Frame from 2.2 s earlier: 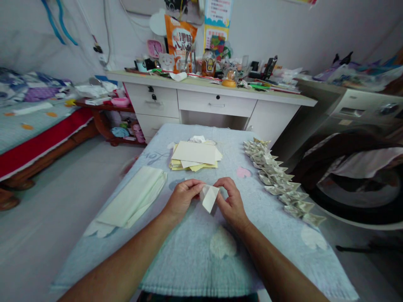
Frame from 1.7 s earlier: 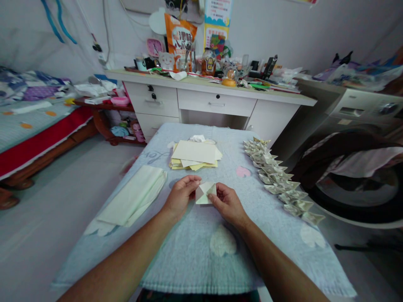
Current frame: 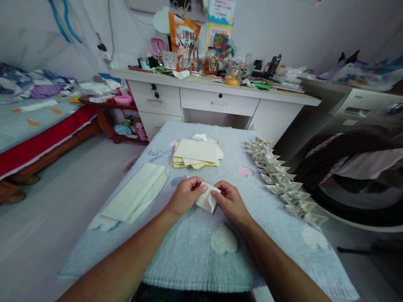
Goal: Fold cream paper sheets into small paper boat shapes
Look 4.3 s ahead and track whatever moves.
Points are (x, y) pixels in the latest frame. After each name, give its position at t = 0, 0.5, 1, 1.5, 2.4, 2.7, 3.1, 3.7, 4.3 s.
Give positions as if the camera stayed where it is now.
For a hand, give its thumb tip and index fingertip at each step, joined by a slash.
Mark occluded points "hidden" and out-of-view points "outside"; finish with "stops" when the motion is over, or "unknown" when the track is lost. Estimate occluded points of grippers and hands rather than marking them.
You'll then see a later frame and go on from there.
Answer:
small folded cream paper: (208, 198) (206, 197) (211, 192) (212, 190) (210, 196) (212, 200) (211, 203) (211, 203) (206, 201)
left hand: (208, 187)/(207, 189) (201, 178)/(206, 185) (208, 189)/(206, 175) (208, 188)/(212, 182) (208, 190)/(209, 190) (209, 193)/(210, 191) (212, 194)/(211, 194) (213, 197)/(211, 196) (209, 190)/(207, 193)
right hand: (212, 192)/(214, 194) (212, 192)/(215, 197) (220, 194)/(218, 180) (221, 186)/(220, 185) (217, 189)/(213, 185) (217, 190)/(215, 190) (217, 190)/(216, 191) (216, 190)/(217, 192) (211, 194)/(213, 195)

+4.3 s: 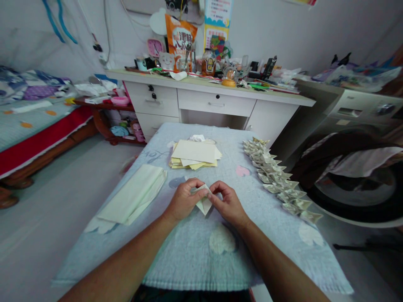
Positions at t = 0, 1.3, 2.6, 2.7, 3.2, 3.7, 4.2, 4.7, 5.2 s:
small folded cream paper: (204, 201) (208, 204) (209, 189) (209, 188) (211, 185) (209, 187) (207, 189) (207, 193) (205, 194)
left hand: (207, 190)/(206, 193) (208, 192)/(207, 192) (205, 189)/(203, 187) (204, 189)/(203, 185) (204, 188)/(200, 187) (208, 193)/(206, 178) (209, 193)/(206, 177) (208, 189)/(205, 185) (207, 188)/(208, 184)
right hand: (209, 194)/(211, 195) (209, 193)/(211, 198) (216, 192)/(215, 191) (216, 191)/(215, 192) (219, 187)/(221, 185) (216, 189)/(218, 179) (214, 191)/(214, 193) (213, 191)/(214, 193) (208, 197)/(212, 190)

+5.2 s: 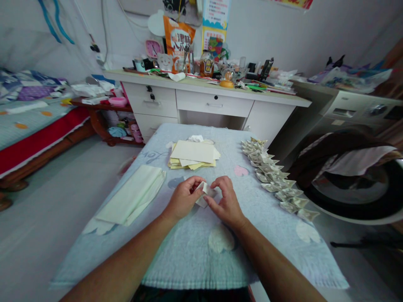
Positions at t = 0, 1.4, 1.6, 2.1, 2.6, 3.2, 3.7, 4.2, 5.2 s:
right hand: (207, 197)/(210, 189) (209, 196)/(209, 198) (210, 196)/(210, 198) (209, 197)/(209, 198) (208, 199)/(206, 200) (209, 192)/(211, 195) (211, 191)/(214, 189) (212, 191)/(213, 193) (212, 192)/(215, 195)

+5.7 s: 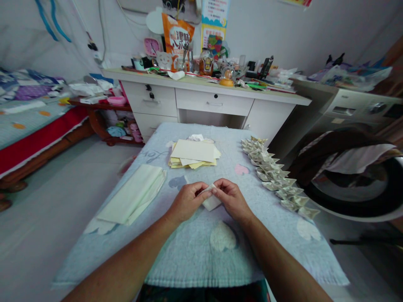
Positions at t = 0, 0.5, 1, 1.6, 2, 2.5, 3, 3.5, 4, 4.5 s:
small folded cream paper: (211, 198) (215, 191) (217, 192) (213, 196) (212, 196) (211, 196) (211, 199) (208, 199) (207, 194) (208, 190)
left hand: (212, 192)/(211, 196) (208, 191)/(204, 191) (208, 191)/(208, 189) (213, 196)/(212, 189) (211, 192)/(210, 191) (210, 191)/(213, 185) (212, 193)/(214, 188) (210, 188)/(211, 190) (206, 184)/(206, 185) (205, 185)/(206, 185)
right hand: (213, 190)/(215, 192) (220, 183)/(221, 187) (220, 186)/(218, 187) (216, 188)/(218, 193) (214, 190)/(215, 192) (215, 188)/(217, 191) (214, 189)/(217, 190) (211, 191)/(214, 189) (211, 193)/(215, 198) (214, 193)/(212, 189)

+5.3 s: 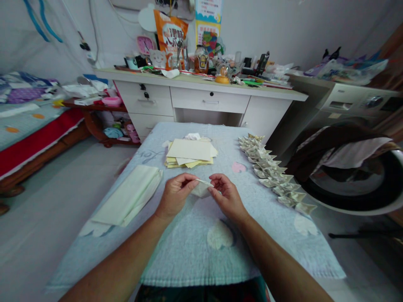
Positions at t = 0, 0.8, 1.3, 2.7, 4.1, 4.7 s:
left hand: (197, 181)/(197, 182) (198, 182)/(198, 182) (200, 184)/(202, 185) (197, 182)/(196, 182) (209, 207)/(209, 208) (204, 201)/(206, 185)
right hand: (209, 189)/(209, 184) (211, 189)/(210, 188) (210, 191)/(206, 189) (210, 188)/(210, 193) (211, 192)/(206, 191) (209, 198)/(205, 186)

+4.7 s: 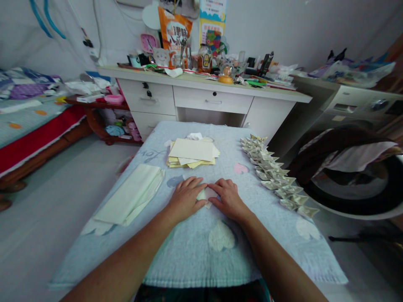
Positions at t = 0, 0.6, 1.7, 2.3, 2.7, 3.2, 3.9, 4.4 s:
left hand: (205, 201)/(208, 186) (205, 205)/(207, 185) (203, 195)/(203, 195) (207, 202)/(209, 186) (206, 202)/(209, 186) (206, 202)/(208, 186) (207, 204)/(208, 186) (197, 194)/(204, 183)
right hand: (211, 199)/(207, 186) (211, 190)/(215, 184) (207, 190)/(218, 185) (210, 183)/(219, 183) (213, 188)/(219, 184) (211, 198)/(215, 183) (212, 196)/(214, 192) (211, 200)/(213, 196)

